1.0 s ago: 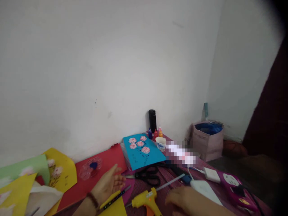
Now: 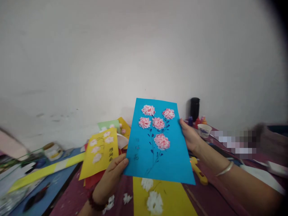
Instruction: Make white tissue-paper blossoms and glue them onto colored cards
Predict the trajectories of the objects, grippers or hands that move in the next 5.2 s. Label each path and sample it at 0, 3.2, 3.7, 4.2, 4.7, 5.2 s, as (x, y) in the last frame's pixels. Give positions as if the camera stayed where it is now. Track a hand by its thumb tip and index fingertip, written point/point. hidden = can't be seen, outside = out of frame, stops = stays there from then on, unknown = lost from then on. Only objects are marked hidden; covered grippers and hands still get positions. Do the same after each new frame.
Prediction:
blue card with pink blossoms: (158, 141) (182, 133) stops
yellow card with white blossoms: (160, 199) (157, 205) (157, 193) (153, 187) (145, 182) (146, 180)
black pen: (159, 154) (159, 154) (159, 154) (158, 156) (165, 140) (170, 147)
left hand: (128, 160)/(133, 158) (132, 201)/(134, 195) (141, 183)/(143, 183) (140, 182)/(141, 180) (131, 172)/(132, 170) (130, 171)/(131, 166)
right hand: (178, 120)/(166, 123) (178, 181)/(171, 175) (175, 168)/(170, 168) (160, 157)/(161, 155) (168, 146)/(167, 146) (174, 153)/(174, 153)

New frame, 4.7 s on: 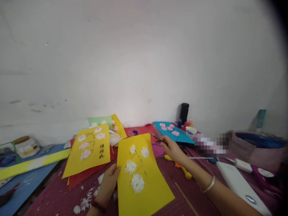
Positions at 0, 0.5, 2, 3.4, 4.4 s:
yellow card with white blossoms: (140, 175) (141, 173) (142, 172) (142, 172) (147, 175)
black pen: (158, 139) (163, 145) (175, 151) (174, 149) (169, 151)
right hand: (162, 143)/(161, 144) (166, 150)/(166, 150) (174, 145)/(170, 147) (172, 148)/(170, 151) (163, 156)/(162, 157)

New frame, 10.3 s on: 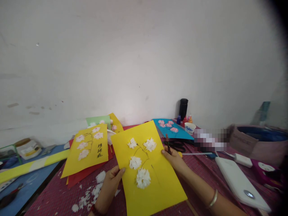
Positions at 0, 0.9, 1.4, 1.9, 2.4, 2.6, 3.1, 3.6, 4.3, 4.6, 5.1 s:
yellow card with white blossoms: (146, 168) (147, 169) (147, 169) (145, 167) (143, 163) (144, 162) (145, 167) (141, 153) (138, 150) (141, 159) (141, 160)
black pen: (168, 146) (168, 146) (168, 146) (167, 147) (168, 152) (168, 151) (164, 145) (161, 139) (161, 143) (157, 147) (152, 149)
left hand: (127, 169)/(129, 168) (126, 169)/(125, 172) (126, 167)/(127, 166) (125, 167)/(124, 173) (122, 168)/(121, 175) (120, 168)/(119, 177) (119, 164)/(118, 173) (128, 152)/(129, 153) (122, 155)/(121, 150) outside (132, 198)/(131, 204)
right hand: (162, 151)/(162, 154) (162, 151)/(162, 154) (161, 152)/(162, 153) (160, 152)/(161, 154) (160, 154)/(158, 156) (161, 153)/(160, 156) (158, 150)/(156, 149) (155, 144)/(153, 143) (155, 150)/(155, 150) (155, 153)/(155, 154) (156, 153)/(154, 152)

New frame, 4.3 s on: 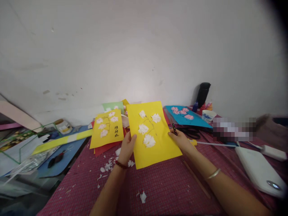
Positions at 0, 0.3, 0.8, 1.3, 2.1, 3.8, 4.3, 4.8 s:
yellow card with white blossoms: (151, 132) (153, 141) (154, 141) (154, 141) (154, 141) (155, 145) (129, 126) (98, 104)
black pen: (174, 128) (169, 131) (164, 133) (162, 143) (162, 139) (175, 128) (166, 136) (116, 153)
small white tissue piece: (143, 197) (143, 197) hidden hidden (160, 150) hidden hidden hidden
left hand: (136, 135)/(136, 132) (133, 188)/(138, 186) (146, 169)/(145, 173) (158, 145)/(157, 144) (159, 154)/(160, 151) (135, 137)/(134, 135) unknown
right hand: (168, 134)/(168, 134) (168, 137)/(167, 138) (168, 137)/(166, 136) (157, 146)/(155, 148) (158, 147)/(160, 152) (169, 131)/(172, 138) (162, 142)/(160, 143) (120, 157)/(118, 156)

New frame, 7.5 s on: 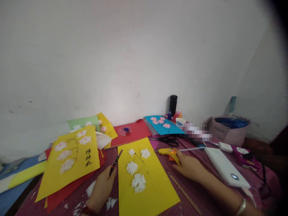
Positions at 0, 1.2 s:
black pen: (115, 163) (161, 164)
left hand: (116, 168)/(117, 170) (113, 207)/(115, 191)
right hand: (176, 164)/(174, 150) (159, 161)/(154, 162)

